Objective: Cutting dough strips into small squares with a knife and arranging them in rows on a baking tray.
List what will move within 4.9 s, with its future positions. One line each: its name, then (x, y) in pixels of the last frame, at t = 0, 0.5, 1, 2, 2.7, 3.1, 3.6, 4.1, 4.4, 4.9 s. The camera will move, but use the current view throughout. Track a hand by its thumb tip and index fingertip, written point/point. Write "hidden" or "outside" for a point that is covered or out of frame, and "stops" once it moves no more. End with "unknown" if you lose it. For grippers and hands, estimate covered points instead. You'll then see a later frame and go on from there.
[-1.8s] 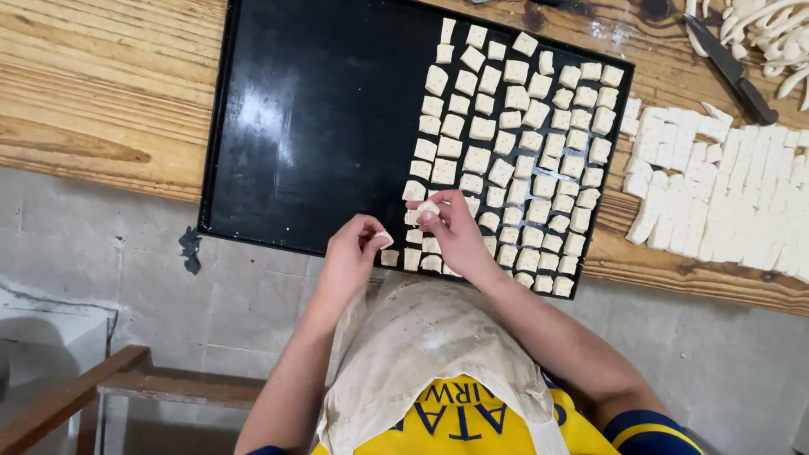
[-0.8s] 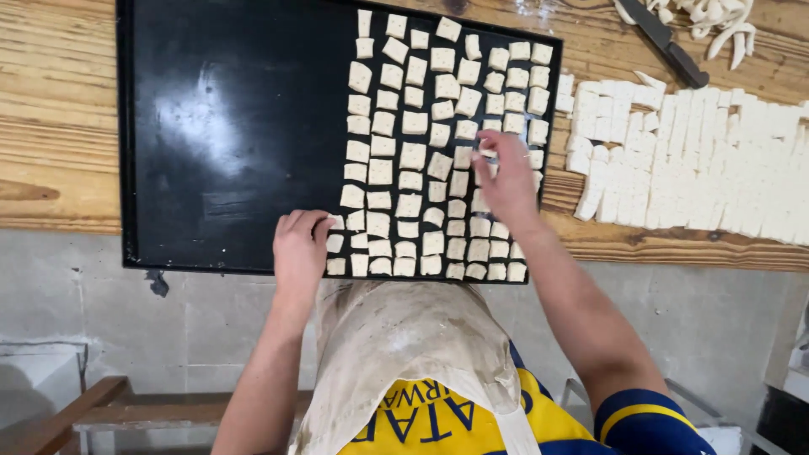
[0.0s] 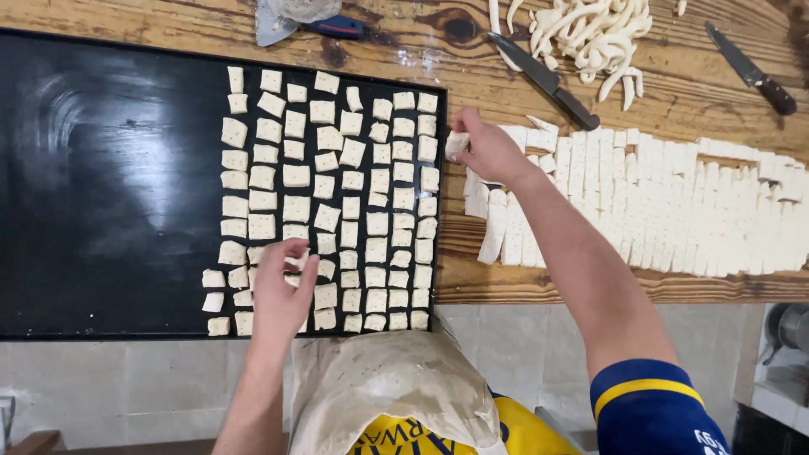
dough square: (454, 152) (313, 253) (197, 244) (205, 248) stops
dough square: (459, 139) (337, 245) (193, 218) (204, 218) stops
narrow dough piece: hidden hidden hidden hidden hidden (476, 176) (303, 199) (195, 193) (208, 186) (208, 186)
dough square: hidden hidden hidden hidden (494, 153) (462, 167) (276, 264) (197, 245) (194, 162) (196, 152)
dough square: hidden hidden hidden hidden hidden (450, 192) (261, 292) (189, 272) (179, 228) (200, 123)
left hand: (315, 257)/(307, 241) (319, 258)/(314, 246) (195, 248)/(185, 246) (240, 273)/(241, 269) (480, 177)/(473, 158) (451, 179)/(453, 168) (257, 280)/(266, 260) (171, 272)/(179, 244) (167, 229)/(167, 206) (187, 160)/(165, 150)
right hand: (455, 162)/(460, 131) (331, 250)/(326, 233) (187, 224)/(185, 213) (480, 146)/(480, 120) (492, 162)/(491, 145) (476, 170)/(472, 150) (280, 210)/(281, 192) (149, 207)/(147, 193) (179, 165)/(175, 154) (179, 132)/(178, 116)

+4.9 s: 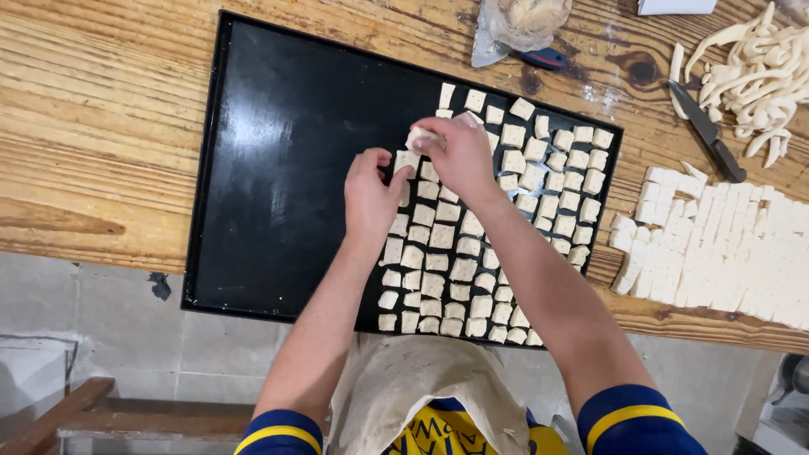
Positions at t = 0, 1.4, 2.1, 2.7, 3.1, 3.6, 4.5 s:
dough square: hidden hidden (451, 146) (416, 104) (420, 109) stops
dough square: hidden (632, 237) (533, 142) (414, 81) (417, 77) (424, 86) (424, 86)
left hand: (409, 172)/(390, 160) (646, 263)/(641, 235) (466, 154)/(456, 140) (401, 105)/(399, 80) (406, 105)/(396, 74) (402, 61)/(394, 64) (647, 226)/(650, 204)
right hand: (412, 146)/(414, 131) (633, 249)/(648, 231) (540, 151)/(543, 133) (422, 76)/(414, 71) (424, 70)/(436, 57) (690, 213)/(699, 208) (665, 210)/(677, 196)

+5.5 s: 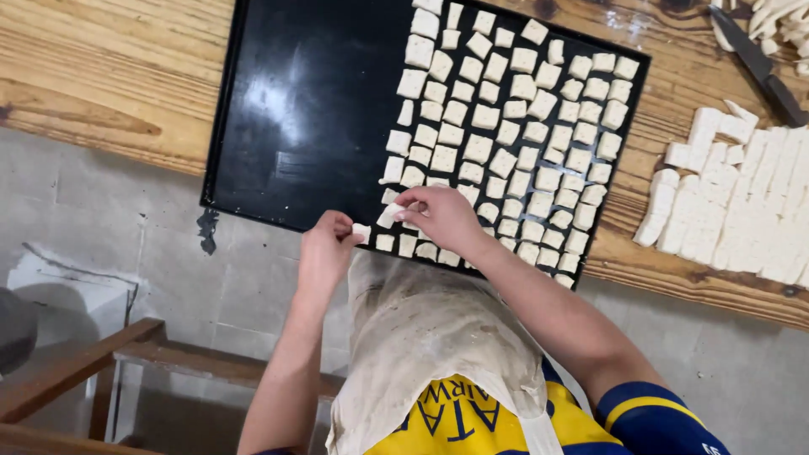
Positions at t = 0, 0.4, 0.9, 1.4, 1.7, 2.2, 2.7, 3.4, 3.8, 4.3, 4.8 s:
dough square: (391, 215) (361, 210) stops
dough square: hidden hidden (670, 186) (679, 202) (717, 212) (529, 186) (363, 188) stops
dough square: hidden hidden hidden hidden (691, 223) (501, 226) (345, 211) (363, 164) (376, 164) stops
dough square: hidden hidden hidden hidden (681, 231) (495, 239) (337, 225) (351, 209) (374, 148) (382, 140) (382, 140)
dough square: hidden hidden hidden hidden (672, 239) (489, 255) (328, 242) (347, 225) (355, 191) (384, 120) (385, 121)
dough square: hidden hidden hidden hidden hidden (478, 272) (325, 262) (337, 222) (343, 200) (364, 165) (380, 124)
left hand: (363, 236)/(351, 225) (360, 236)/(339, 212) (498, 246)/(496, 236) (661, 243)/(656, 207) (692, 244)/(691, 218) (502, 245)/(504, 226) (340, 233)/(340, 220) (352, 210)/(352, 184) (352, 197)/(353, 179) (363, 164)/(362, 149) (374, 134)/(364, 119)
right hand: (400, 214)/(401, 203) (362, 203)/(359, 186) (678, 186)/(673, 157) (678, 206)/(689, 193) (717, 212)/(716, 194) (530, 194)/(530, 175) (357, 183)/(355, 166) (360, 164)/(360, 157) (365, 137)/(371, 141) (380, 122)/(383, 120) (373, 109)/(370, 99)

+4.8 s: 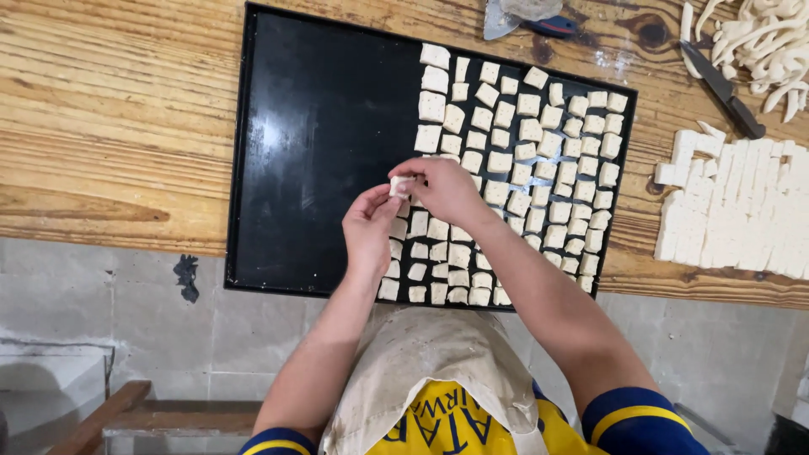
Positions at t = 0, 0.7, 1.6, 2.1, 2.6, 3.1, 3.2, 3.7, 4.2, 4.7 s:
dough square: (401, 187) (407, 158) stops
dough square: (665, 174) hidden (680, 282) (669, 265) (534, 197) (407, 130) stops
dough square: hidden hidden hidden hidden (493, 215) (378, 201) (390, 175) (406, 95) stops
dough square: hidden hidden hidden hidden (477, 211) (355, 205) (367, 181) (393, 137) (414, 68) (410, 66)
left hand: (400, 200)/(387, 186) (402, 236)/(410, 232) (700, 171)/(704, 125) (700, 167)/(700, 158) (501, 222)/(493, 205) (367, 204)/(364, 187) (380, 186)/(373, 170) (394, 140)/(387, 126) (408, 126)/(390, 114) (360, 173)/(355, 163)
right hand: (399, 179)/(394, 169) (646, 155)/(649, 137) (684, 281)/(690, 273) (683, 261)/(680, 256) (545, 205)/(553, 178) (403, 115)/(401, 97) (402, 122)/(400, 103) (395, 75)/(397, 66) (415, 66)/(414, 58) (552, 120)/(551, 103)

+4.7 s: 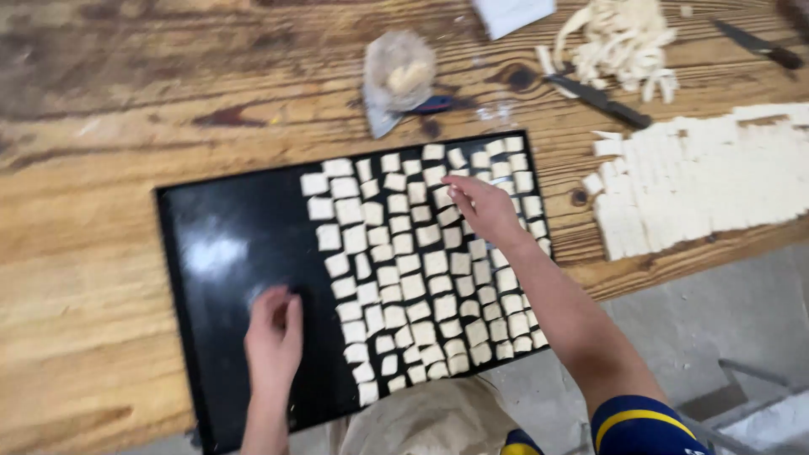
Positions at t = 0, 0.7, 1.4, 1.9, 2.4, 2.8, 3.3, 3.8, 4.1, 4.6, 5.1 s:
dough square: hidden (599, 208) (657, 223) (442, 314) (343, 389) stops
dough square: hidden hidden (619, 231) (416, 377) (326, 418) (340, 365) stops
dough square: hidden hidden (615, 246) (415, 393) (320, 438) (338, 412) (334, 349) (330, 340) stops
dough square: hidden hidden (613, 261) (419, 410) (317, 454) (330, 429) (335, 397) (324, 357) (318, 333) (325, 323) (325, 323)
dough square: hidden hidden (604, 279) (424, 426) outside (334, 447) (333, 415) (321, 399) (329, 381) (320, 302) (320, 305)
dough square: hidden hidden (592, 295) (425, 438) outside outside (336, 430) (331, 411) (326, 393) (333, 348) (315, 280)
left hand: (295, 301)/(288, 292) (620, 252)/(596, 222) (631, 252)/(621, 235) (420, 396)/(415, 374) (324, 451)/(319, 427) (338, 431)/(338, 409) (335, 416)/(331, 394) (322, 404)/(317, 381) (323, 397)/(318, 372) (324, 361)/(313, 352) (299, 355)/(296, 341)
right hand: (453, 189)/(447, 175) (605, 222)/(607, 203) (662, 230)/(648, 216) (446, 329)/(441, 312) (333, 399)/(334, 383) (328, 380)/(330, 370) (322, 367)/(322, 354) (320, 355)/(315, 349) (305, 337)/(300, 321) (310, 308)/(309, 295) (297, 283)/(299, 270)

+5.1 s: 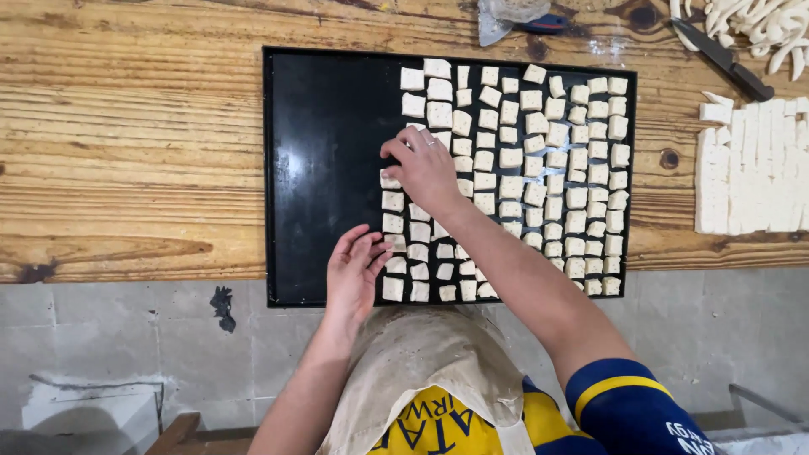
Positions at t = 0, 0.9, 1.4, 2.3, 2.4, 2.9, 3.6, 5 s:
small dough piece: (714, 112) (725, 118) (739, 123) (631, 187) (622, 188) (506, 206) (350, 195) (386, 136)
tapered dough piece: (718, 99) hidden hidden (661, 183) (634, 193) (534, 215) (401, 155) (391, 107)
left hand: (367, 241)/(366, 229) (407, 274)/(414, 271) (535, 241)/(533, 229) (630, 197)/(626, 186) (637, 204)/(615, 185) (535, 223)/(513, 213) (369, 203)/(370, 187) (381, 141)/(375, 138)
right hand: (383, 170)/(387, 158) (714, 130)/(715, 105) (714, 134)/(725, 125) (695, 167)/(684, 162) (662, 177)/(654, 173) (704, 117)/(715, 121) (391, 163)/(391, 151) (384, 111)/(385, 100)

